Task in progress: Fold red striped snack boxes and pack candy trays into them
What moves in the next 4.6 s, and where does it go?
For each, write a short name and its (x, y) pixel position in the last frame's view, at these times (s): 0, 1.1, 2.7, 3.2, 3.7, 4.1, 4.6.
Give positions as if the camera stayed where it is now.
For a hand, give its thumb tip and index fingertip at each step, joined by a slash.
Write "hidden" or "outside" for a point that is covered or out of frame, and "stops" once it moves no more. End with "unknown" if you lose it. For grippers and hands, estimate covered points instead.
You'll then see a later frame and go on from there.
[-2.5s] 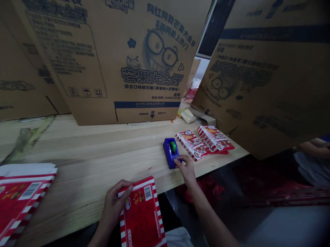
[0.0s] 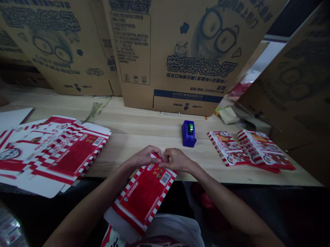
red striped snack box: (144, 193) (138, 146) (71, 119) (108, 112) (109, 116) stops
left hand: (163, 162)/(161, 161) (116, 154)/(110, 152) (55, 135)/(44, 135) (85, 107)/(83, 109) (99, 153)/(86, 133) (97, 156)/(83, 134) (95, 154)/(81, 133)
right hand: (160, 165)/(167, 164) (171, 149)/(171, 149) unknown

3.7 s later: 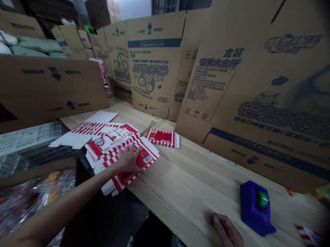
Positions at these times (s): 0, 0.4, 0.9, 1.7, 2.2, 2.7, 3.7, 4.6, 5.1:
red striped snack box: (136, 162) (136, 162) (136, 162) (130, 164) (163, 181) (209, 227) (204, 230) (193, 236) outside
left hand: (144, 170)/(142, 146) (142, 172)/(140, 146) (141, 169)/(139, 145) (138, 176)/(132, 148) (159, 193)/(152, 151) (195, 208)/(191, 201) (190, 197)/(193, 202) (181, 198)/(181, 194) (191, 222)/(190, 201)
right hand: (213, 218)/(211, 220) (212, 219)/(211, 221) (213, 219)/(211, 222) (143, 150)/(146, 150) (167, 203)/(171, 173) (219, 224)/(212, 217) (216, 211)/(211, 204) (206, 241)/(199, 236) (217, 233)/(215, 216)

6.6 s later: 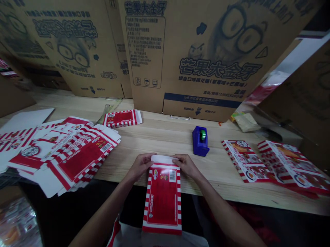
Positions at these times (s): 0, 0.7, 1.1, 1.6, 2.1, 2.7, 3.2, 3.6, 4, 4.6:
red striped snack box: (163, 195) (163, 196) (162, 196) (163, 198) (164, 198) (165, 200) (162, 200) (163, 201) stops
left hand: (157, 163)/(158, 156) (154, 163)/(157, 158) (155, 165)/(157, 160) (156, 164)/(158, 162) (156, 165)/(161, 165) (159, 167)/(161, 164) (157, 168)/(159, 169) (158, 167)/(157, 169) (158, 167)/(156, 171) (161, 169)/(160, 174)
right hand: (171, 160)/(170, 162) (178, 162)/(176, 166) (174, 165)/(178, 165) (174, 171)/(171, 163) (174, 168)/(171, 167) (171, 163)/(168, 164) (173, 170)/(166, 168) (174, 169)/(170, 164) (174, 171)/(169, 170) (177, 172)/(178, 173)

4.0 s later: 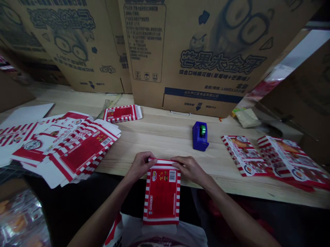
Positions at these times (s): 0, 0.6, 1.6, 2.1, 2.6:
red striped snack box: (162, 193) (165, 192) (163, 190) (160, 186) (145, 187)
left hand: (158, 161)/(155, 164) (161, 162)/(160, 167) (158, 161)/(158, 159) (154, 158)/(154, 154) (162, 154)/(161, 155)
right hand: (173, 164)/(169, 163) (176, 165)/(178, 166) (210, 140)/(209, 140) (206, 144)/(203, 146) (199, 152)/(197, 156)

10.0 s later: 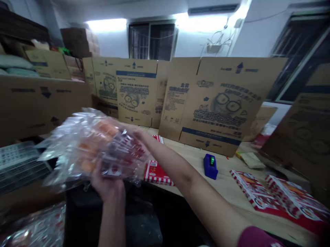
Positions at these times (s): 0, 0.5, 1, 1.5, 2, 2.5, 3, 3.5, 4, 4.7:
red striped snack box: (159, 173) (159, 173) (159, 173) (159, 173) (163, 173) (162, 178) (164, 182) (164, 183) (167, 185) (170, 181)
stack of wrapped candy trays: (98, 150) (182, 144) (182, 147) stops
single wrapped candy tray: hidden hidden hidden hidden (202, 178) (203, 190) (201, 187) (196, 187) (195, 188) hidden
left hand: (103, 160)/(98, 153) (175, 143)/(178, 142) (178, 146)/(181, 147) (184, 148)/(185, 151) (166, 187)/(168, 164) (165, 191)/(171, 168) (168, 196)/(173, 172) (169, 196)/(174, 172) (171, 198)/(178, 174) (179, 193)/(178, 169)

